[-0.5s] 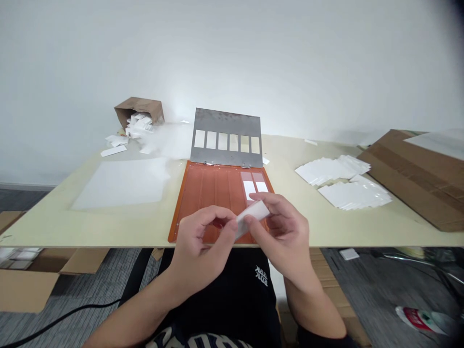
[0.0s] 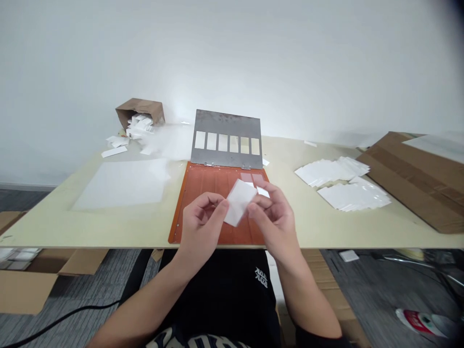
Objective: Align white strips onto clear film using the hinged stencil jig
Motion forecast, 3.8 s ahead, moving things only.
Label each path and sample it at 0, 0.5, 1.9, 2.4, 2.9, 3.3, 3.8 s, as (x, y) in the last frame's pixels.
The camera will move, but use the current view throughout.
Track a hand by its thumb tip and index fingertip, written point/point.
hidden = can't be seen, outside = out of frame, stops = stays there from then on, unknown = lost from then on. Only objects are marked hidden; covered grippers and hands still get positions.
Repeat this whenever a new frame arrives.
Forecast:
white strip wrapped in clear film: (239, 202) (330, 191) hidden hidden hidden hidden hidden
white strip with long clear film: (247, 180) (247, 180) (247, 180) (255, 193) stops
left hand: (231, 203)/(229, 212) (239, 223)/(241, 209) (254, 241)/(248, 220) (264, 242)/(255, 217) (269, 222)/(252, 199) (269, 219)/(252, 200) (271, 218)/(251, 201)
right hand: (248, 205)/(254, 187) (324, 189)/(328, 185) (260, 197)/(252, 198) (259, 197)/(252, 198) (262, 201)/(253, 196) (258, 194)/(250, 184) (254, 191)/(249, 183)

